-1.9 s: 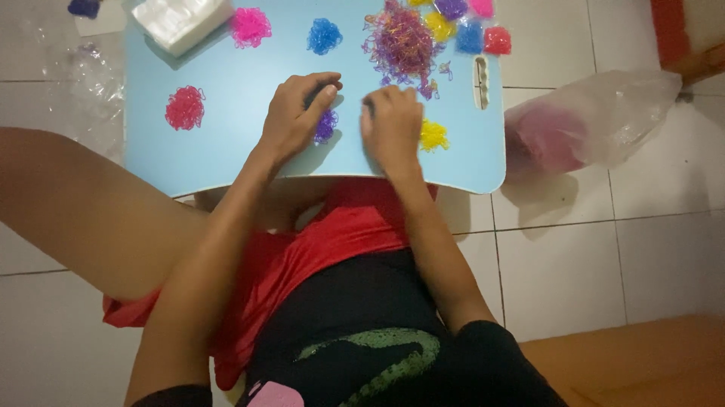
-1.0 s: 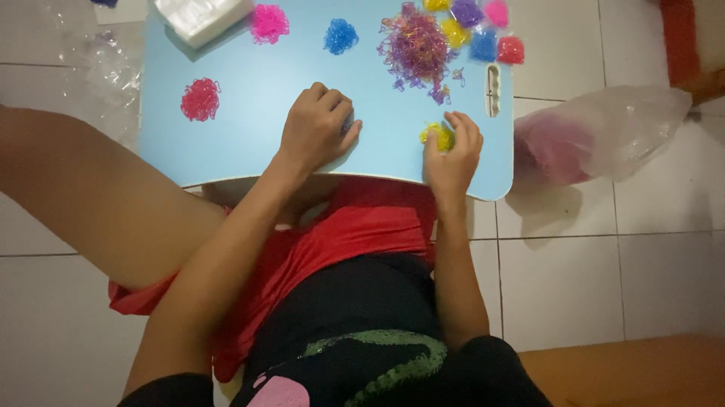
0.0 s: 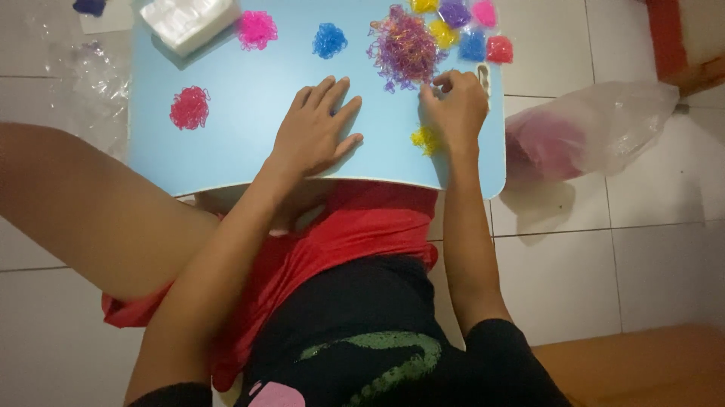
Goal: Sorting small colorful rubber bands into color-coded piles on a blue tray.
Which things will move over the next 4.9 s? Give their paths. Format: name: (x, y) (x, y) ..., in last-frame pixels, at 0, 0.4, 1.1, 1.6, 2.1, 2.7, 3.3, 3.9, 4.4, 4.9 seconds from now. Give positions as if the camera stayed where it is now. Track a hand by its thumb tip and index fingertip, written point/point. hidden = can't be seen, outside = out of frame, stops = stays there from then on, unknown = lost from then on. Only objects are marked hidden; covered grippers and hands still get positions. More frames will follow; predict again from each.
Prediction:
small red rubber band: hidden hidden (424, 77) (356, 113) (214, 72) hidden hidden hidden hidden hidden
left hand: (358, 134)/(355, 98) (358, 133)/(355, 97) (361, 125)/(358, 95) (355, 112)/(350, 112) (209, 71)/(211, 67) (183, 77)/(170, 69) (206, 80)/(200, 71) (338, 96)/(330, 67) (348, 110)/(336, 83) (346, 111)/(333, 86)
right hand: (426, 86)/(437, 84) (438, 84)/(440, 79) (425, 79)/(426, 77) (358, 112)/(354, 112) (360, 118)/(359, 116) (358, 119)/(358, 116) (355, 124)/(355, 119) (364, 117)/(364, 108) (465, 47)/(463, 40) (429, 70)/(435, 55)

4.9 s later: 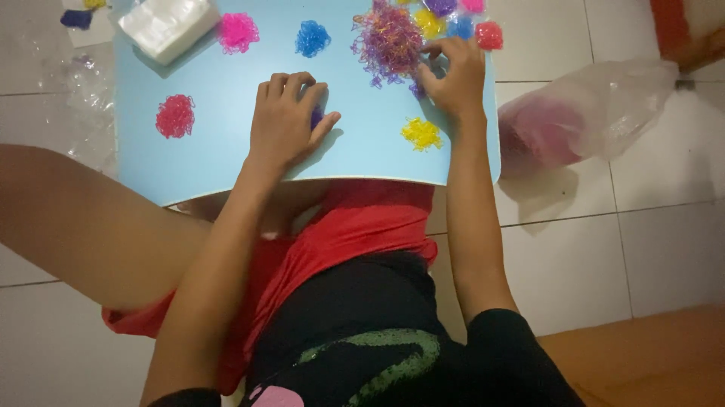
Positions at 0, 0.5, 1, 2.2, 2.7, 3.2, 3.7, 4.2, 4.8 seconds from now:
right hand: (419, 65)/(424, 50) (384, 68)/(416, 29) (400, 53)/(404, 40) (401, 73)/(410, 61) (414, 56)/(418, 49) (422, 53)/(420, 40) (432, 55)/(423, 46) (423, 57)/(421, 45) (378, 77)/(378, 71)

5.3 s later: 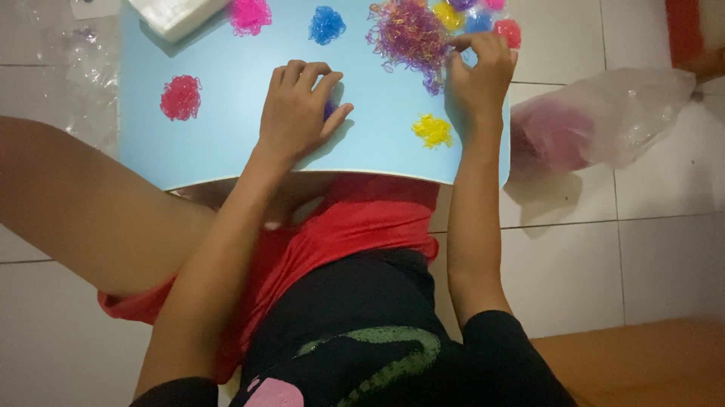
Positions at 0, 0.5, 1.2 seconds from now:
right hand: (454, 56)/(452, 48) (443, 50)/(444, 38) (439, 44)/(443, 44)

